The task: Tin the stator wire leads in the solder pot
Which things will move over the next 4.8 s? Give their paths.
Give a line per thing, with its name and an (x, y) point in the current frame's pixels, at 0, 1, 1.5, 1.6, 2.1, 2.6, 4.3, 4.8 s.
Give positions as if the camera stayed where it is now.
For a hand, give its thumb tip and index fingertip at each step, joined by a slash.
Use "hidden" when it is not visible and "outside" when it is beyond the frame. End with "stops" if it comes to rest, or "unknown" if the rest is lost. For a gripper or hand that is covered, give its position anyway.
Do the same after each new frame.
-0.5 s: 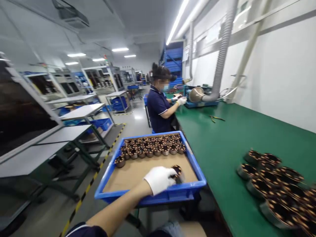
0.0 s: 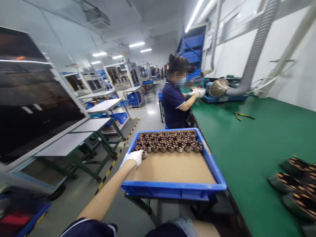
left hand: (141, 155)/(142, 150) outside unknown

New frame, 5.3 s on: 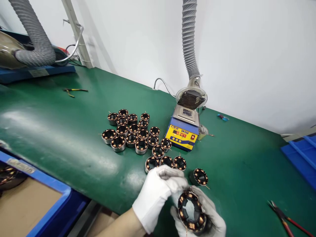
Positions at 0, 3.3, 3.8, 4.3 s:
copper-wound stator: (192, 211) (201, 101) (198, 134) (200, 146)
right hand: (174, 210)/(194, 200) (201, 97)/(205, 97) (191, 134)/(199, 118) (193, 145)/(200, 130)

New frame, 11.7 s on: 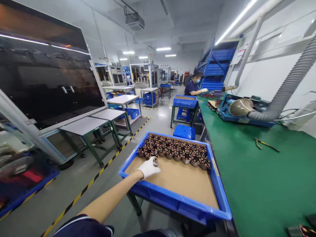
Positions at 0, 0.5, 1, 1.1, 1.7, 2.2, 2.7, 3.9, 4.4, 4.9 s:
left hand: (159, 170)/(157, 159) (230, 222)/(238, 218) outside outside unknown

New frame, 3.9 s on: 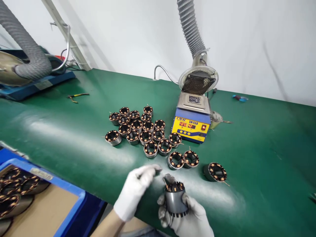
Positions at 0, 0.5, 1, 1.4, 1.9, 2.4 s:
copper-wound stator: (176, 199) (177, 200) (169, 198) (167, 194) stops
left hand: (161, 176)/(164, 172) (172, 185)/(175, 182) (171, 187)/(175, 189) (170, 180)/(172, 173) (161, 174)/(162, 176) (166, 177)/(167, 177)
right hand: (183, 194)/(166, 194) (182, 190)/(167, 191) (175, 200)/(167, 182) (158, 196)/(166, 191) (158, 194)/(169, 185) (157, 194)/(176, 174)

